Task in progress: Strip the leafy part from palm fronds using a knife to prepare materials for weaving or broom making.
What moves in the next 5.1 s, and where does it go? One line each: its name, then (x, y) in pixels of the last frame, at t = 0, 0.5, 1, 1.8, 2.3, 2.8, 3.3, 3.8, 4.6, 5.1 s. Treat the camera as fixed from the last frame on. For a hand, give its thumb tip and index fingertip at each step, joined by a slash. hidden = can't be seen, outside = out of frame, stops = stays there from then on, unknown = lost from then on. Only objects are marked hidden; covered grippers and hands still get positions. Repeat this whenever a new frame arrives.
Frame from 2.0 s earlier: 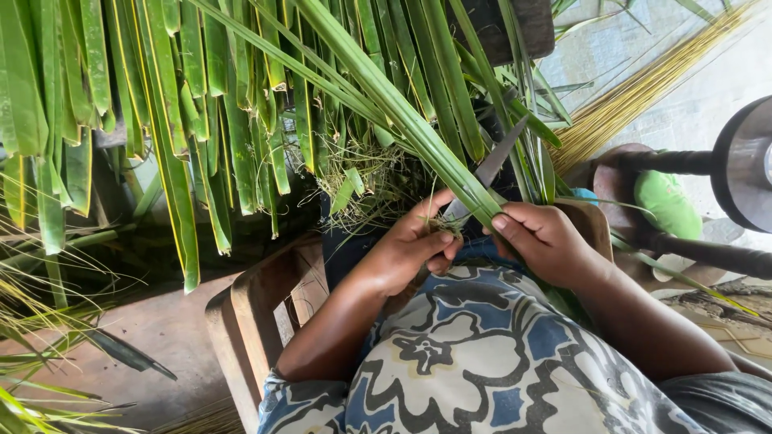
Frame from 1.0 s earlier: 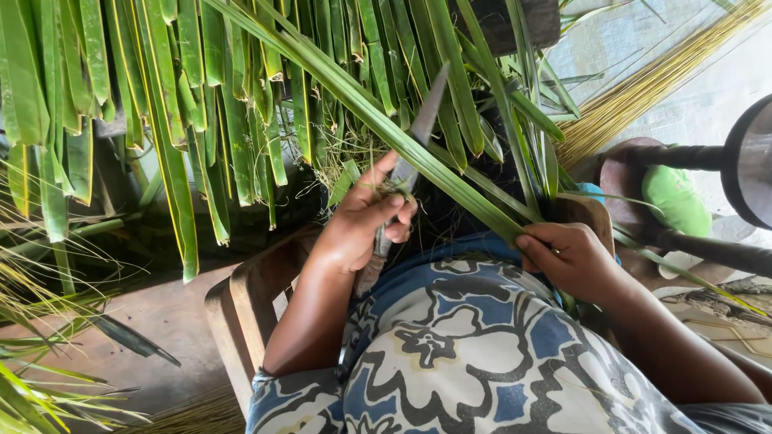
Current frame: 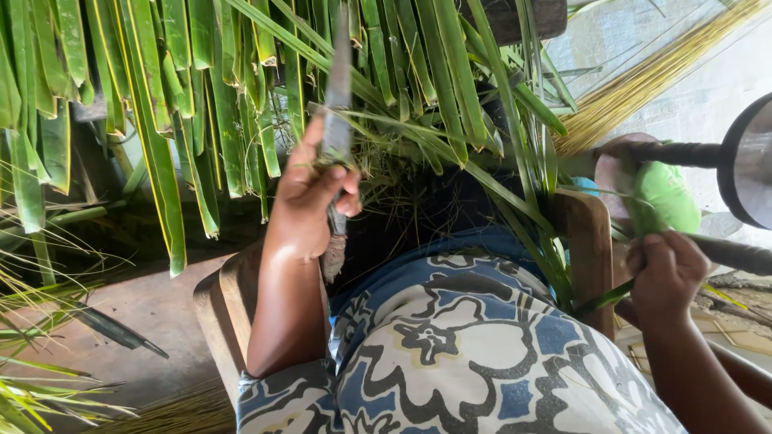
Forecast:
knife with a long pointed blade: (337, 135) (375, 175) (488, 218) (474, 196) (460, 191) (480, 218) (475, 204) (446, 187) (418, 170) (412, 162)
green palm leaflet with a thin midrib: (642, 211) (462, 82) (415, 142) (422, 124) (414, 125) (414, 127) (419, 118) (424, 140) (462, 176) (496, 201)
left hand: (342, 171)/(324, 110) (376, 211)/(360, 142) (454, 255)/(475, 192) (452, 236)/(466, 179) (441, 233)/(450, 172) (452, 252)/(471, 187) (448, 241)/(467, 183) (428, 225)/(444, 164) (405, 210)/(414, 149) (399, 207)/(406, 142)
right hand: (647, 238)/(638, 259) (573, 200)/(563, 188) (495, 202)/(494, 208) (495, 209)/(489, 205) (507, 235)/(505, 230) (520, 235)/(520, 230) (516, 235)/(514, 224) (530, 255)/(531, 250) (562, 297)/(569, 286) (600, 294)/(604, 315)

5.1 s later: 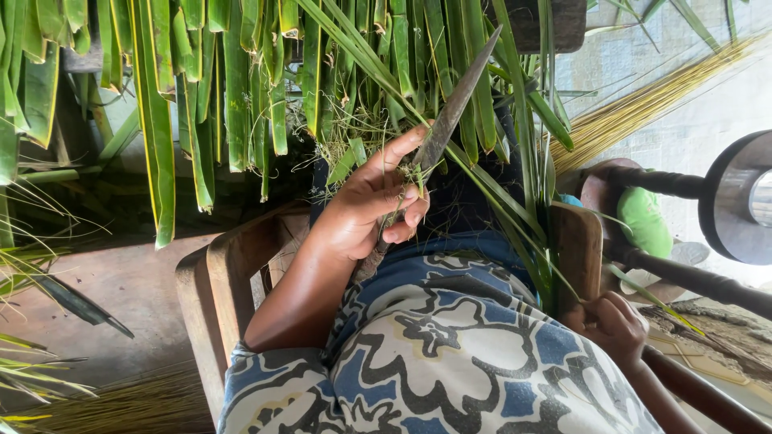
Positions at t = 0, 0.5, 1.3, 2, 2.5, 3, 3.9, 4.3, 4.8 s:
knife with a long pointed blade: (431, 151) (421, 139) (506, 226) (490, 199) (469, 180) (449, 160) (371, 123) (481, 196) (500, 221)
green palm leaflet with a thin midrib: (495, 205) (665, 178) (450, 137) (468, 122) (454, 139) (469, 177) (560, 285) (501, 163) (458, 141)
left hand: (413, 194)/(426, 131) (411, 187)/(412, 119) (474, 254)/(504, 202) (462, 233)/(486, 179) (446, 213)/(466, 157) (430, 200)/(445, 142) (372, 151)/(362, 90) (461, 227)/(476, 167) (475, 247)/(502, 200)
right hand: (586, 304)/(589, 325) (636, 283)/(631, 292) (519, 212)/(514, 223) (505, 228)/(502, 236) (514, 261)/(514, 273) (545, 294)/(544, 302) (633, 326)/(628, 325) (539, 217)/(538, 218) (507, 225)/(509, 222)

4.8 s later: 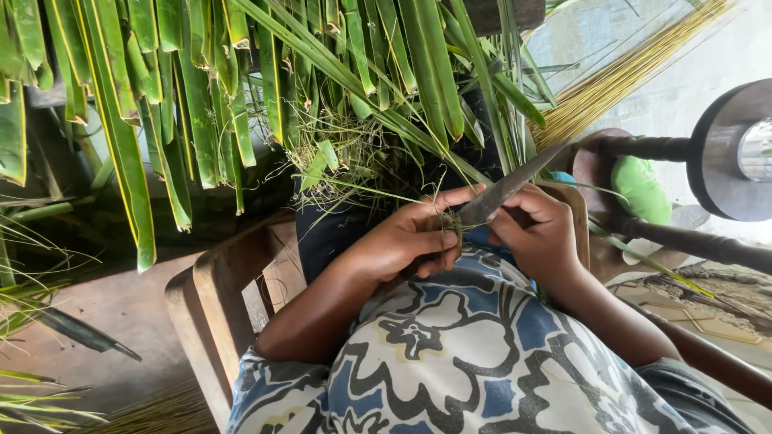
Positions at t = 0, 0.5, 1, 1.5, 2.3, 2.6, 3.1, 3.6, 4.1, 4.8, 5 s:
knife with a long pointed blade: (478, 209) (461, 191) (440, 183) (432, 182) (462, 200) (418, 157) (465, 200) (418, 158) (466, 202) (453, 184) (435, 172)
green palm leaflet with a thin midrib: (428, 133) (418, 128) (414, 128) (405, 133) (415, 107) (383, 116) (400, 113) (392, 114) (403, 112) (395, 114) (389, 112)
left hand: (456, 237)/(477, 187) (438, 225)/(457, 172) (422, 219)/(439, 158) (415, 217)/(431, 156) (440, 235)/(457, 169) (405, 194)/(413, 135) (444, 230)/(462, 172) (402, 197)/(409, 135) (447, 234)/(466, 175) (438, 218)/(450, 159) (420, 209)/(429, 151)
right hand: (487, 211)/(489, 208) (489, 217)/(489, 219) (494, 226)/(492, 229) (500, 230)/(501, 236) (490, 197)/(491, 198) (493, 213)/(493, 204) (475, 198)/(469, 205) (491, 222)/(481, 221) (471, 202)/(467, 200) (490, 204)/(485, 196) (496, 210)/(491, 204)

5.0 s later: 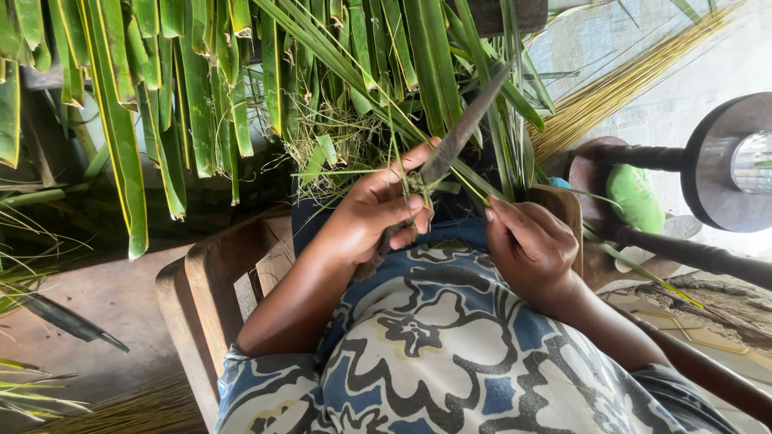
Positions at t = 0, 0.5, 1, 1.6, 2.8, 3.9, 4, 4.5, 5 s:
knife with a long pointed blade: (435, 168) (459, 195) (420, 162) (426, 163) (413, 145) (443, 173) (436, 173) (438, 175) (460, 188)
green palm leaflet with a thin midrib: (392, 106) (417, 82) (379, 99) (382, 98) (392, 96) (380, 101) (379, 102) (383, 91) (383, 105)
left hand: (419, 204)/(431, 146) (437, 230)/(453, 161) (403, 201)/(414, 138) (412, 195)/(423, 143) (402, 186)/(406, 124) (422, 210)/(435, 155) (418, 208)/(430, 151) (418, 216)/(430, 149) (432, 224)/(449, 173)
right hand: (495, 208)/(490, 201) (491, 198)/(488, 193) (485, 214)/(478, 207) (477, 210)/(468, 199) (496, 204)/(491, 205) (483, 201)/(480, 195) (482, 203)/(480, 195) (478, 190)/(475, 188) (472, 196)/(467, 204)

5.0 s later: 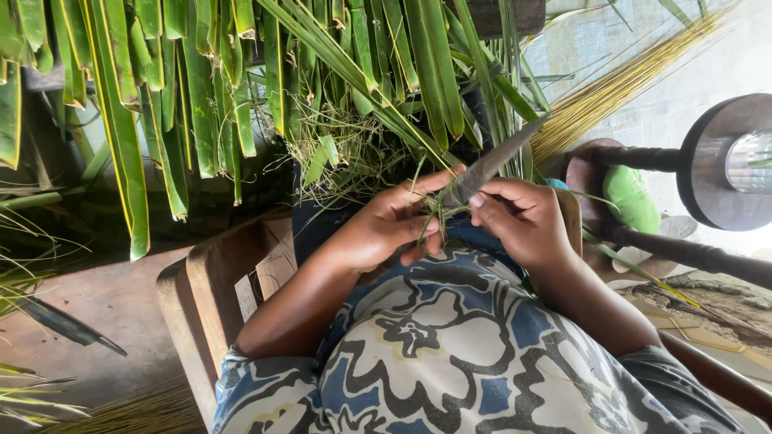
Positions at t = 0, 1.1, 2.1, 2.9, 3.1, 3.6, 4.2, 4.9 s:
knife with a long pointed blade: (462, 188) (430, 163) (385, 144) (457, 192) (444, 181) (408, 149) (408, 152) (365, 133)
green palm leaflet with a thin midrib: (386, 106) (374, 101) (369, 104) (379, 105) (378, 107) (374, 110) (364, 107) (480, 69)
left hand: (434, 223)/(451, 173) (411, 203)/(418, 145) (376, 186)/(379, 121) (437, 224)/(452, 171) (424, 215)/(438, 159) (387, 194)/(390, 137) (392, 194)/(396, 134) (379, 178)/(372, 109)
right hand: (474, 196)/(469, 203) (470, 200)/(459, 196) (473, 212)/(463, 207) (464, 195)/(458, 192) (466, 200)/(461, 195) (475, 205)/(471, 195) (475, 207)/(471, 201) (540, 147)/(529, 141)

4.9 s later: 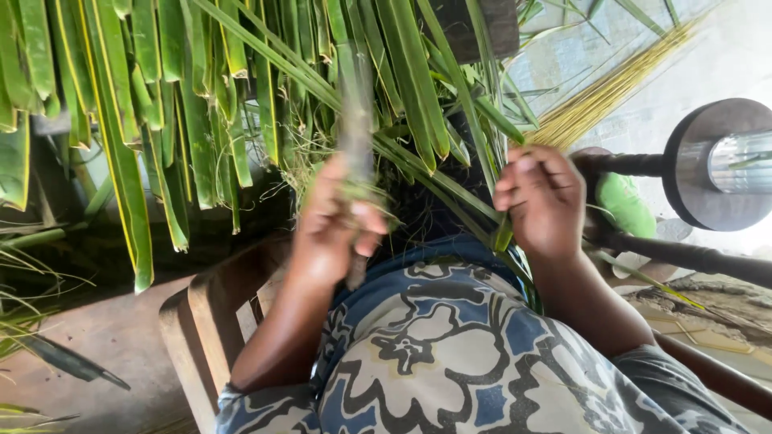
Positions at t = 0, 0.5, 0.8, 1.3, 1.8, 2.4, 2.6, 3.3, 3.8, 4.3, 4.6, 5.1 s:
knife with a long pointed blade: (357, 157) (401, 155) (441, 203) (438, 204) (389, 170) (430, 198) (437, 205) (368, 165) (434, 206) (237, 148) (172, 157) (442, 211)
green palm leaflet with a thin midrib: (464, 90) (343, 110) (340, 114) (338, 111) (334, 119) (282, 125) (299, 123) (318, 131) (322, 129) (329, 135) (556, 180) (621, 190)
left hand: (373, 198)/(363, 134) (393, 197)/(393, 138) (421, 236)/(432, 177) (417, 237)/(425, 182) (375, 208)/(377, 153) (409, 238)/(418, 181) (423, 244)/(430, 184) (357, 211)/(351, 154) (417, 241)/(428, 188) (266, 186)/(225, 117) (208, 188)/(155, 147) (428, 250)/(424, 177)
right hand: (526, 160)/(515, 155) (453, 224)/(444, 198) (450, 201)/(454, 224) (442, 209)/(441, 228) (453, 214)/(446, 236) (446, 200)/(437, 196) (454, 205)/(441, 200) (468, 225)/(462, 219) (467, 221)/(458, 217) (517, 199)/(500, 202) (579, 177)/(565, 171) (478, 185)/(486, 178)

